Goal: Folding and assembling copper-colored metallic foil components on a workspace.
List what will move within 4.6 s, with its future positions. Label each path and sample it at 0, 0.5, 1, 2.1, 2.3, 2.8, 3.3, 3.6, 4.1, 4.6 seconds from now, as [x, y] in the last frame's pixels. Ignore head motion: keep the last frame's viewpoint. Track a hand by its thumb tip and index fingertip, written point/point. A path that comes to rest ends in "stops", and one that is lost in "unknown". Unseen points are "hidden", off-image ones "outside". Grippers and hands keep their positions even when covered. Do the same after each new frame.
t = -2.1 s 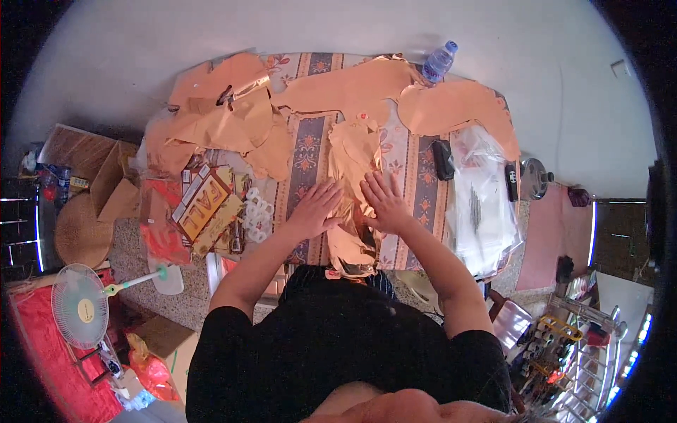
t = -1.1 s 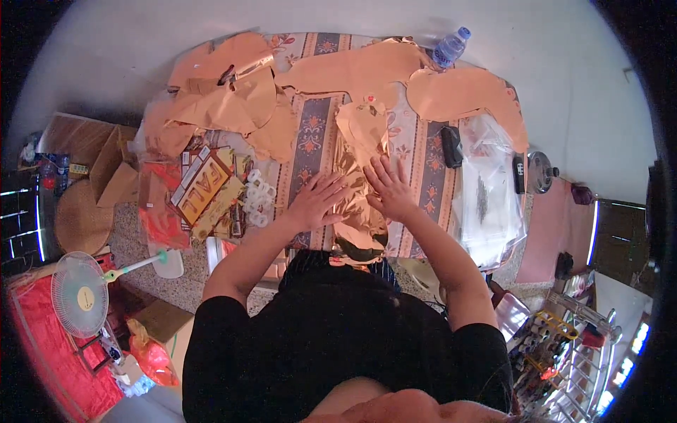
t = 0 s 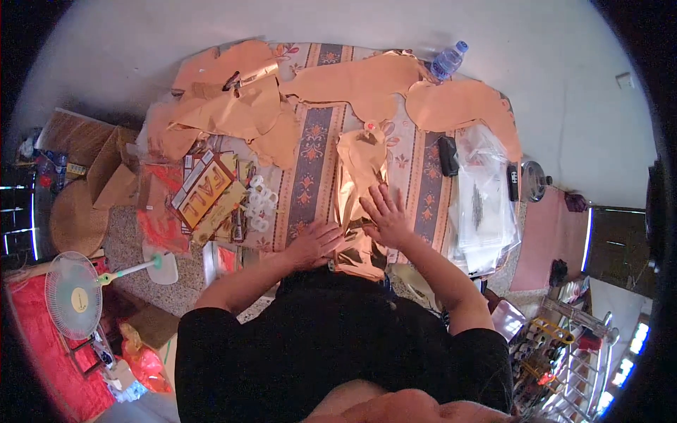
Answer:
copper foil balloon stack: [359, 201] [360, 203] [361, 200] [356, 171] stops
left hand: [330, 258]/[343, 237] [343, 235]/[353, 228] [344, 229]/[354, 224] [344, 200]/[342, 190] [339, 204]/[331, 185] [337, 212]/[330, 193] [351, 229]/[361, 202] stops
right hand: [364, 228]/[363, 197] [370, 224]/[369, 195] [380, 240]/[369, 226] [376, 192]/[380, 194] [375, 193]/[378, 193] [375, 193]/[378, 189] [375, 193]/[377, 189] [381, 191]/[382, 186] [369, 224]/[375, 196] [386, 210]/[387, 184]

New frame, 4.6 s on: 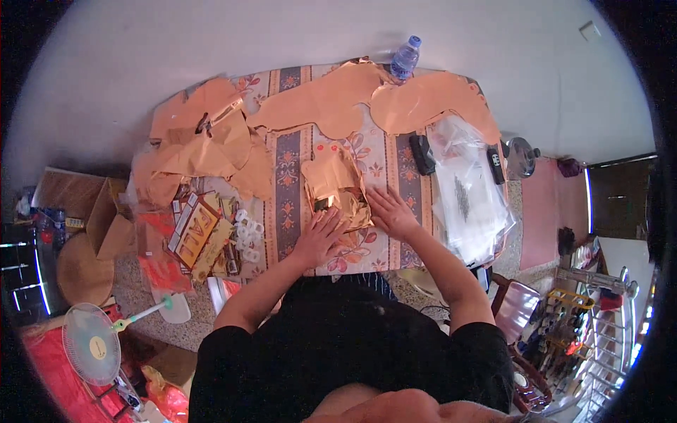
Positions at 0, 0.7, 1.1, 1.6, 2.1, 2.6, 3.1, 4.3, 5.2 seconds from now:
copper foil balloon stack: [335, 187] [333, 189] [333, 190] [333, 189] [332, 186] [333, 187] [330, 191] [323, 202] [325, 201]
right hand: [372, 220]/[367, 194] [368, 223]/[358, 201] [369, 224]/[360, 201] [371, 224]/[361, 200] [364, 213]/[361, 190] [358, 206]/[364, 196] [355, 202]/[356, 201] [340, 200]/[334, 176] [334, 212]/[331, 181]

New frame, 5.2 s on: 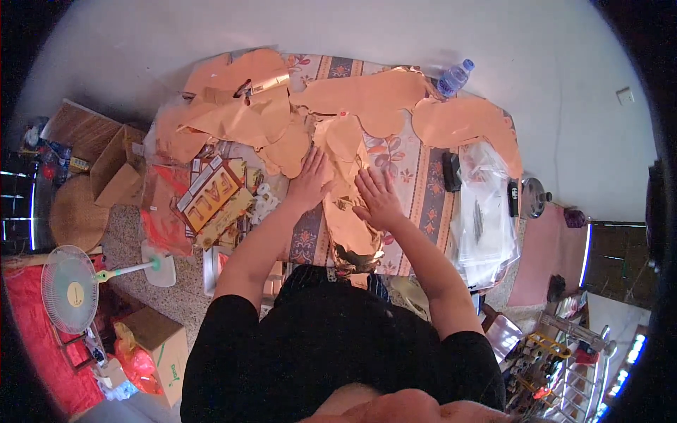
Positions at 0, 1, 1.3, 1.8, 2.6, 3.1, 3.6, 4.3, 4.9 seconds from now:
left hand: [333, 182]/[325, 153] [329, 268]/[335, 238] [329, 269]/[341, 246] [328, 207]/[332, 187] [352, 201]/[359, 175] [346, 203]/[356, 177] [350, 210]/[354, 185] stops
right hand: [354, 207]/[359, 177] [355, 210]/[359, 176] [357, 222]/[365, 189] [358, 226]/[366, 194] [360, 223]/[366, 192] [355, 194]/[359, 166] [355, 190]/[357, 163] [359, 164]/[360, 139] [362, 232]/[361, 202]

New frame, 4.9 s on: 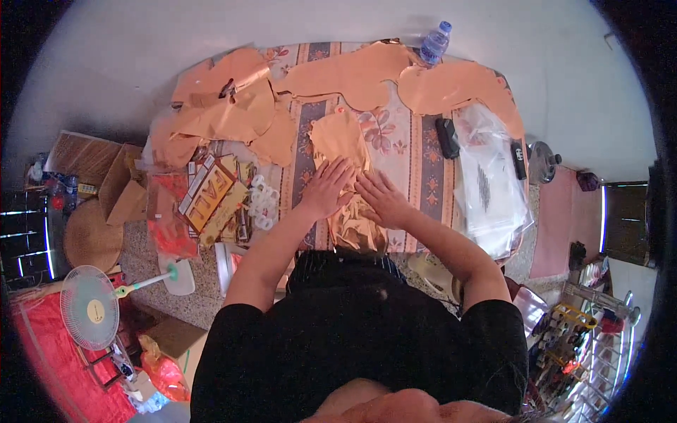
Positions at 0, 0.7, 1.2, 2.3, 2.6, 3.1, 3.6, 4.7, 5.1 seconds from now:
copper foil balloon stack: [350, 185] [343, 187] [343, 192] [338, 173] stops
left hand: [352, 194]/[352, 166] [322, 236]/[331, 220] [334, 238]/[339, 227] [329, 200]/[324, 203] [327, 197]/[325, 200] [325, 199]/[319, 203] [323, 206]/[319, 198] unknown
right hand: [363, 212]/[357, 182] [362, 215]/[350, 191] [361, 228]/[351, 204] [362, 179]/[367, 182] [359, 178]/[368, 183] [367, 190]/[370, 193] [364, 189]/[372, 192] [361, 185]/[361, 185] [373, 173]/[373, 172]

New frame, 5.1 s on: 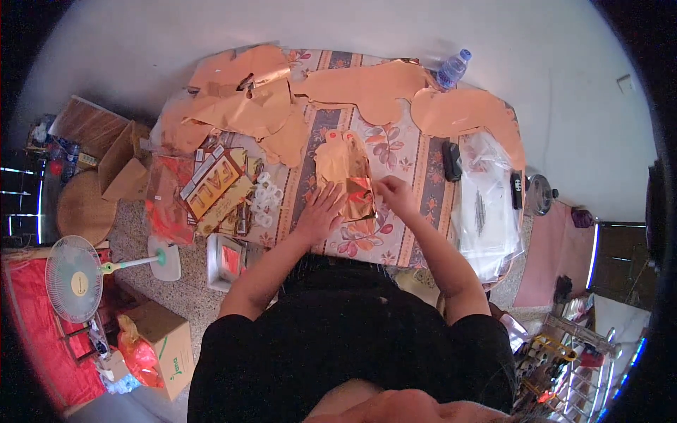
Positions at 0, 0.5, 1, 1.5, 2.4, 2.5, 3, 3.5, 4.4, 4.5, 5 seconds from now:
copper foil balloon stack: [345, 177] [345, 176] [346, 176] [347, 177] [342, 179] [343, 178] [345, 176] [346, 178] [351, 198] [352, 198] [352, 217]
right hand: [377, 186]/[377, 185] [377, 204]/[373, 194] [370, 197]/[374, 189] [374, 186]/[376, 168] [359, 214]/[352, 182] [358, 214]/[352, 182] [363, 203]/[358, 177] [360, 163]/[365, 158] [367, 182]/[369, 182] [367, 183]/[370, 181] [373, 199]/[367, 193]

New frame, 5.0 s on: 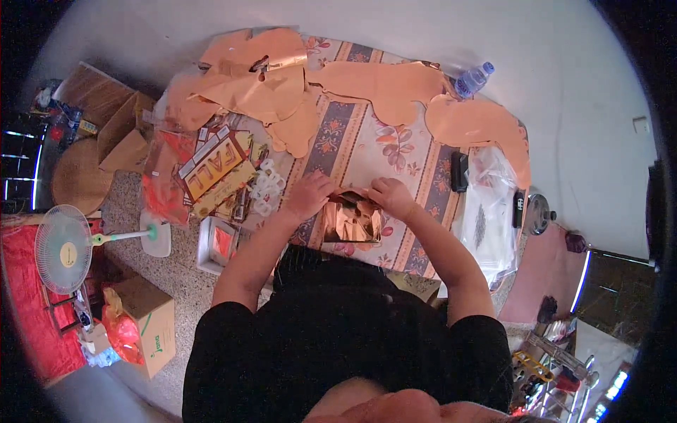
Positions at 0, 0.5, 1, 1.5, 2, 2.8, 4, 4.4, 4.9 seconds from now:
left hand: [330, 198]/[335, 184] [337, 206]/[343, 186] [334, 189]/[330, 180] [335, 201]/[337, 190] [345, 238]/[354, 216] [346, 240]/[355, 218] [353, 225]/[364, 204] [365, 231]/[364, 218] [355, 233]/[360, 225]
right hand: [375, 199]/[371, 192] [375, 201]/[375, 193] [375, 193]/[373, 184] [375, 203]/[372, 194] [376, 210]/[373, 203] [358, 223]/[361, 196] [370, 206]/[373, 181] stops

